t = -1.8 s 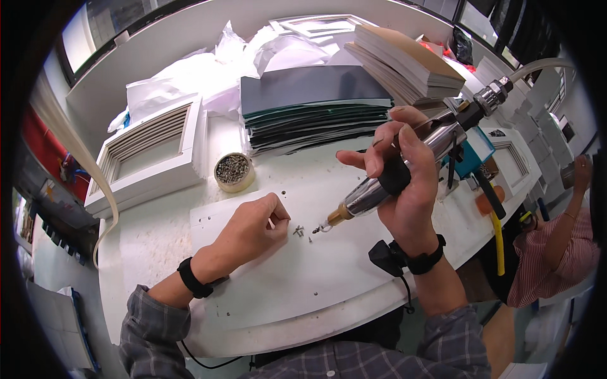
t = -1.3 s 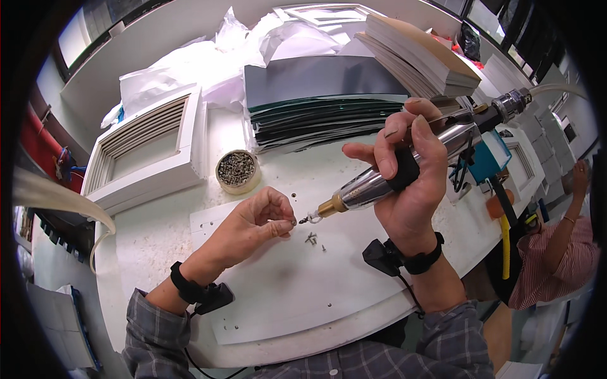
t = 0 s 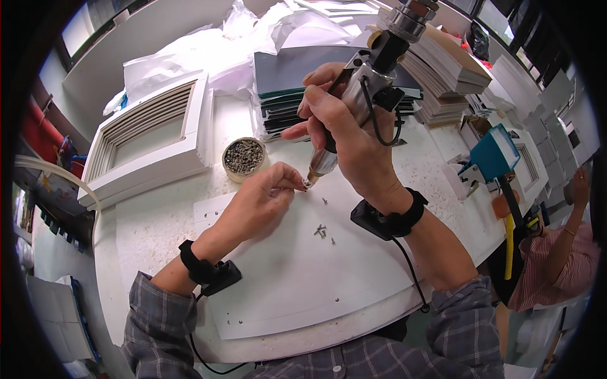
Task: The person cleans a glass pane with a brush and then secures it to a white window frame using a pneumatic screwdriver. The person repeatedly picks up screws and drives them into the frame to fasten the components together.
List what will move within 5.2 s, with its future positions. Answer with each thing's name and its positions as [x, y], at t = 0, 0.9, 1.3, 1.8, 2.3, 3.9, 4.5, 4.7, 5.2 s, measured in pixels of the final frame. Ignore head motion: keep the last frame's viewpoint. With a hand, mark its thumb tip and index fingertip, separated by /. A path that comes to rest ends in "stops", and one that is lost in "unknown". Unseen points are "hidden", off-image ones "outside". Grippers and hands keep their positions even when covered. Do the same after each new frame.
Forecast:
silver pneumatic screwdriver: [358, 99] [418, 110] [450, 122] [521, 188] [521, 196] [421, 128] [415, 120] [394, 99] [359, 100]
small metal screw: [325, 201] [325, 201] [325, 201] [325, 201] [325, 201] [300, 217] [298, 213] [302, 201] [306, 189]
left hand: [292, 194]/[298, 184] [276, 187]/[273, 185] [294, 178]/[290, 174] [293, 179]/[303, 169] [311, 199]/[317, 190] [294, 222]/[291, 209] [294, 217]/[289, 204] [296, 203]/[296, 193] [294, 193]/[299, 183]
right hand: [312, 90]/[305, 87] [390, 126]/[392, 93] [446, 133]/[444, 106] [511, 181]/[499, 168] [500, 184]/[490, 169] [413, 80]/[403, 73] [405, 80]/[392, 72] [351, 77]/[345, 75] [314, 93]/[309, 92]

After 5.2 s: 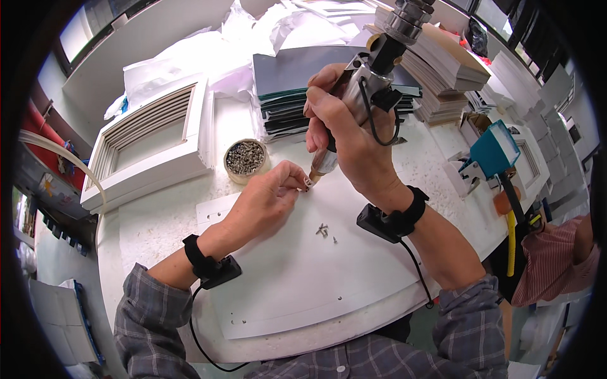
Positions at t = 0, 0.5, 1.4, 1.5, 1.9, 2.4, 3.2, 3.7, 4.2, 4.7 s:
silver pneumatic screwdriver: [357, 99] [342, 101] [464, 139] [497, 179] [509, 228] [425, 299] [294, 342] [256, 342] [184, 307] [173, 295]
small metal screw: hidden hidden hidden hidden [305, 211] [241, 291] [254, 298] [254, 288] [245, 291] [238, 308]
left hand: [295, 193]/[300, 182] [287, 214]/[299, 192] [304, 239]/[303, 221] [310, 238]/[306, 226] [312, 227]/[305, 224] [238, 319]/[230, 316] [233, 327]/[226, 320] [234, 320]/[227, 312] [232, 313]/[227, 304] [217, 317]/[212, 299]
right hand: [312, 93]/[307, 92] [298, 99]/[297, 106] [420, 116]/[400, 99] [479, 145]/[459, 127] [509, 203]/[498, 185] [427, 276]/[401, 262] [266, 321]/[247, 297] [204, 322]/[201, 297] [144, 319]/[149, 303] [148, 316]/[153, 307]

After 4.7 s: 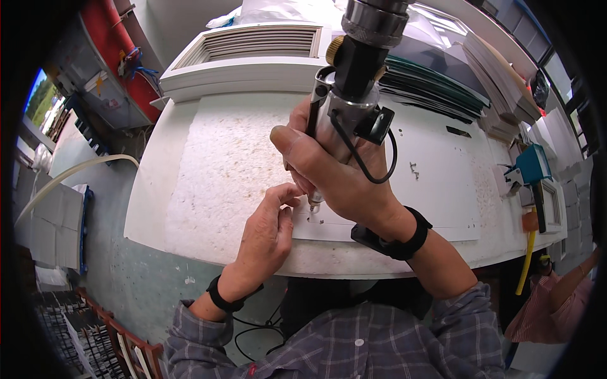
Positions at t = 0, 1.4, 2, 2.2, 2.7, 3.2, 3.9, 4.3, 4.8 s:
silver pneumatic screwdriver: [341, 118] [534, 176] [530, 174] [520, 168] [508, 159] [504, 149] [357, 67] [350, 67] [332, 75]
small metal screw: hidden [386, 162] [366, 197] [353, 209] [350, 211] [344, 207] [313, 164] [313, 164] [314, 170]
left hand: [284, 216]/[295, 191] [405, 164]/[406, 159] [386, 197]/[385, 187] [379, 206]/[373, 194] [366, 209]/[361, 198] [355, 204]/[351, 190] [302, 162]/[307, 154] [296, 159]/[305, 152] [291, 154]/[302, 147]
right hand: [281, 137]/[285, 136] [529, 154]/[521, 140] [535, 147]/[525, 129] [533, 143]/[522, 124] [520, 130]/[505, 109] [510, 113]/[494, 93] [319, 57]/[307, 57] [306, 62]/[303, 64] [286, 89]/[298, 96]

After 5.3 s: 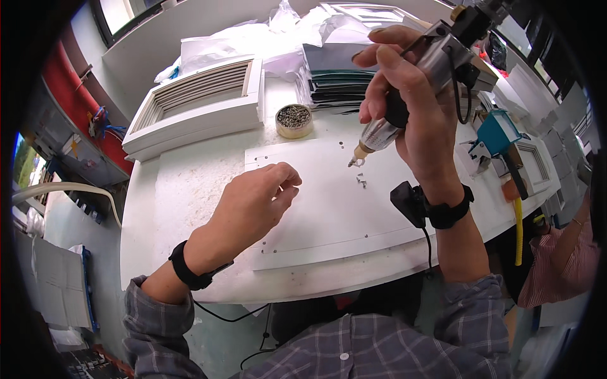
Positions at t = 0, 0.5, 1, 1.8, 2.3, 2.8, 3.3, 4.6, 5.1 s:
silver pneumatic screwdriver: [422, 83] [483, 134] [476, 127] [407, 115] [389, 101] [245, 73] [244, 83] [232, 95] [460, 98]
small metal screw: hidden hidden [341, 181] [302, 214] [296, 211] [264, 164] [262, 164] stops
left hand: [294, 192]/[292, 183] [354, 174]/[351, 172] [344, 182]/[339, 176] [294, 215]/[289, 203] [286, 211]/[281, 200] [252, 168]/[254, 160] [246, 171]/[252, 162] [239, 169]/[247, 154] [321, 184]/[323, 176]
right hand: [388, 52]/[367, 38] [473, 109]/[462, 95] [473, 97]/[458, 84] [410, 68]/[388, 58] [377, 58]/[358, 50] [208, 73]/[211, 76] [213, 80]/[216, 82] [203, 107]/[213, 111] [440, 76]/[421, 59]

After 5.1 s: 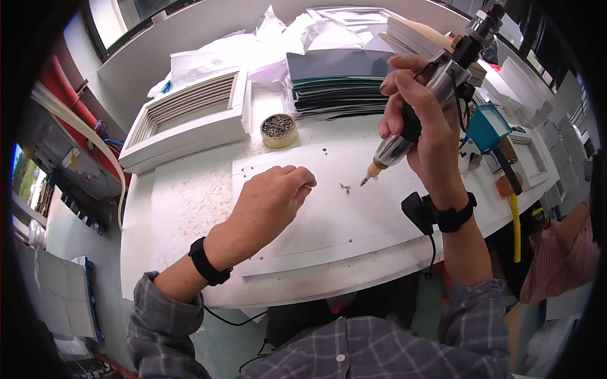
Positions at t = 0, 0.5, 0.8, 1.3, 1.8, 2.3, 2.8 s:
silver pneumatic screwdriver: [432, 97] [508, 168] [515, 173] [505, 170] [502, 169] [506, 171] [510, 167]
small metal screw: hidden [339, 186] [363, 201] [404, 228] [404, 227] [408, 227] [414, 223]
left hand: [304, 191]/[306, 184] [334, 188]/[331, 185] [352, 205]/[351, 200] [401, 228]/[395, 220] [401, 229]/[395, 220] [406, 228]/[400, 220] [412, 224]/[408, 216]
right hand: [406, 76]/[389, 61] [501, 148]/[491, 132] [513, 154]/[502, 138] [507, 146]/[496, 130] stops

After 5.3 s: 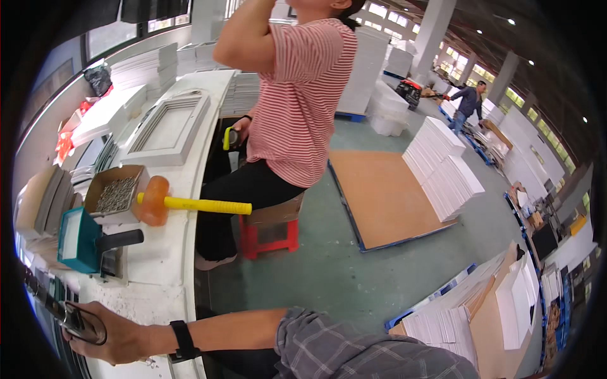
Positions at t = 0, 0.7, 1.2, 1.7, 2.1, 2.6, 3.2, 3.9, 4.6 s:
silver pneumatic screwdriver: [66, 316] [77, 330] [71, 340] [71, 341] hidden [63, 329] [67, 331] [64, 324] [71, 342]
small metal screw: hidden outside outside outside outside [117, 365] [107, 376] hidden hidden
right hand: [82, 345]/[71, 321] [62, 331]/[59, 324] unknown

